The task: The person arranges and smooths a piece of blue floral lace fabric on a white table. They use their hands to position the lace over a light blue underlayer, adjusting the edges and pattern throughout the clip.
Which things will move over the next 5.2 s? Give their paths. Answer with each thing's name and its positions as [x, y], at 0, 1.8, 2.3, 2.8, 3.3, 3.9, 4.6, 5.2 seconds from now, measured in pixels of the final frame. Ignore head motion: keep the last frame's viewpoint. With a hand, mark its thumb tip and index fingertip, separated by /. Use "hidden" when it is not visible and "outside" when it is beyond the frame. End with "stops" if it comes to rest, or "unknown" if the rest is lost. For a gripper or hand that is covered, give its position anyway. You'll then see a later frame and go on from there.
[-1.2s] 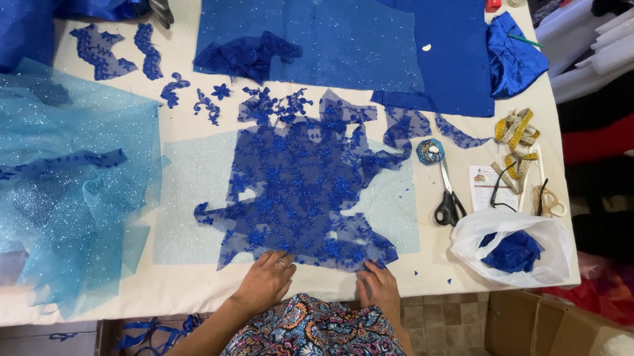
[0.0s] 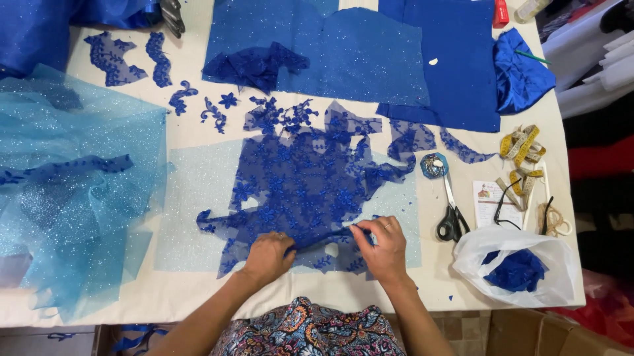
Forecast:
dark blue lace scrap: [297, 198] [242, 68] [229, 100] [223, 101] stops
blue floral lace panel with cutouts: [300, 196] [300, 196] [300, 196] [311, 206] stops
left hand: [293, 256]/[291, 251] [186, 3]/outside [175, 104]/[142, 92] [269, 232]/[258, 199] [263, 239]/[256, 204] stops
right hand: [352, 227]/[359, 228] [363, 274]/[365, 260] [370, 261]/[371, 253] [367, 186]/[372, 171] [388, 197]/[389, 198] [397, 205]/[399, 210] [396, 205]/[407, 196] [397, 199]/[398, 196]

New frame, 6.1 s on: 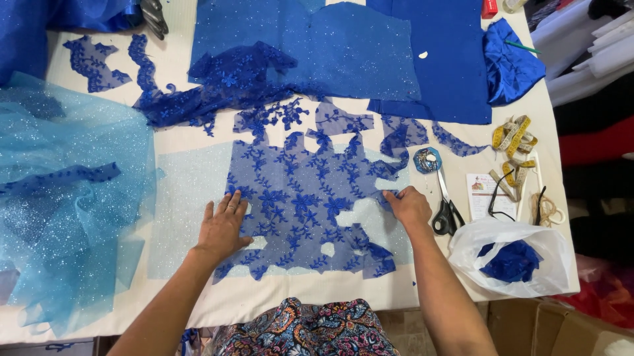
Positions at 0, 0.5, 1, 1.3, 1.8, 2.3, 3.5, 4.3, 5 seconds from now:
left hand: [250, 241]/[245, 203] [250, 241]/[246, 203] [248, 241]/[245, 203] [319, 271]/[322, 243] [338, 284]/[341, 249] stops
right hand: [388, 193]/[399, 199] [392, 202]/[399, 206] [393, 219]/[404, 217] [363, 241]/[370, 240] [363, 237]/[368, 236] [355, 233]/[359, 229] [387, 248]/[392, 250] [389, 255]/[393, 256] [403, 259]/[404, 256]

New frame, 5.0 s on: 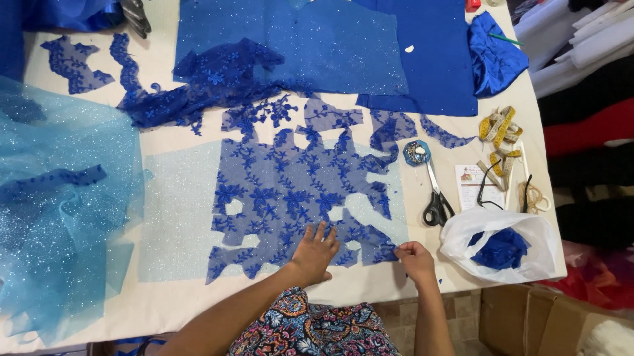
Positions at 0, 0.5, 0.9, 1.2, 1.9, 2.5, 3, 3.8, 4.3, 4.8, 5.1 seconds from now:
left hand: [330, 278]/[337, 244] [329, 275]/[336, 244] [328, 275]/[336, 244] [326, 275]/[335, 244] [328, 276]/[336, 239] [259, 251]/[248, 218] [212, 282]/[205, 257] [211, 268]/[206, 268] [210, 268]/[210, 271] [214, 269]/[213, 273] [232, 263]/[228, 265]
right hand: [397, 253]/[398, 250] [403, 242]/[399, 244] [377, 238]/[381, 235] [382, 238]/[382, 231] [372, 249]/[370, 241] [330, 259]/[332, 247] [379, 279]/[380, 277] [362, 290]/[376, 300] [363, 288]/[374, 301] [364, 286]/[376, 302] [329, 269]/[330, 268]

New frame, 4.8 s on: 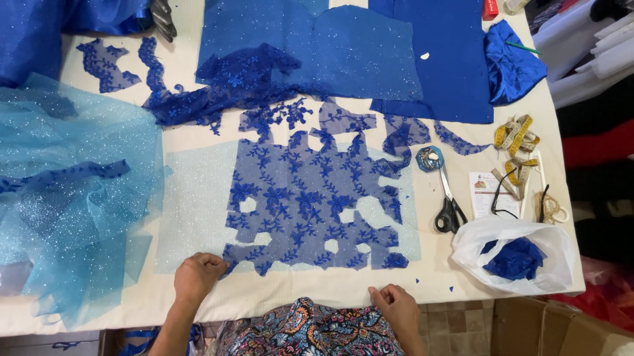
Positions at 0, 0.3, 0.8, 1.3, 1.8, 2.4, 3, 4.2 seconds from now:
left hand: [225, 264]/[224, 268] [242, 258]/[238, 260] [266, 265]/[256, 260] [242, 178]/[226, 179] [247, 185]/[230, 180] [241, 176]/[239, 172] [265, 168]/[271, 139] [214, 219]/[205, 196]
right hand: [371, 289]/[383, 306] [337, 269]/[337, 268] [269, 255]/[269, 252] [285, 269]/[284, 263] [254, 263]/[265, 251] [260, 265]/[264, 263] [301, 269]/[306, 270] [339, 258]/[336, 255]

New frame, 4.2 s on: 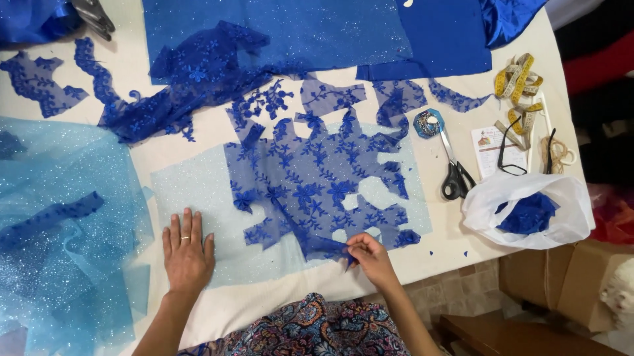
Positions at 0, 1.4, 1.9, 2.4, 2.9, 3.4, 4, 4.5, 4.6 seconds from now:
blue floral lace panel with cutouts: [313, 190] [320, 188] [322, 184] [324, 184] [330, 187] [331, 188] [333, 184] stops
left hand: [211, 236]/[196, 213] [251, 181]/[233, 174] [250, 180]/[233, 176] [268, 162]/[269, 163] [285, 157]/[299, 151] [191, 168]/[174, 163] [160, 185]/[156, 183] [263, 154]/[267, 138] [293, 151]/[301, 136]
right hand: [351, 250]/[347, 247] [358, 248]/[367, 240] [296, 183]/[291, 163] [287, 174]/[290, 148] [301, 157]/[305, 150] [297, 156]/[303, 140] [341, 140]/[341, 140] [348, 141]/[349, 141] [336, 152]/[347, 147]

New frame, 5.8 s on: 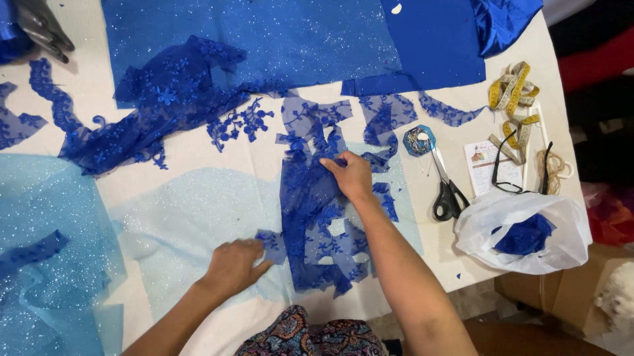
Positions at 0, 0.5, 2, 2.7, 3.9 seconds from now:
left hand: [272, 262]/[257, 260] [280, 266]/[280, 252] [331, 242]/[326, 246] [321, 262]/[320, 241] [305, 309]/[306, 286]
right hand: [321, 159]/[334, 168] [347, 175]/[358, 156] [328, 291]/[335, 280] [338, 300]/[338, 291] [375, 282]/[363, 270]

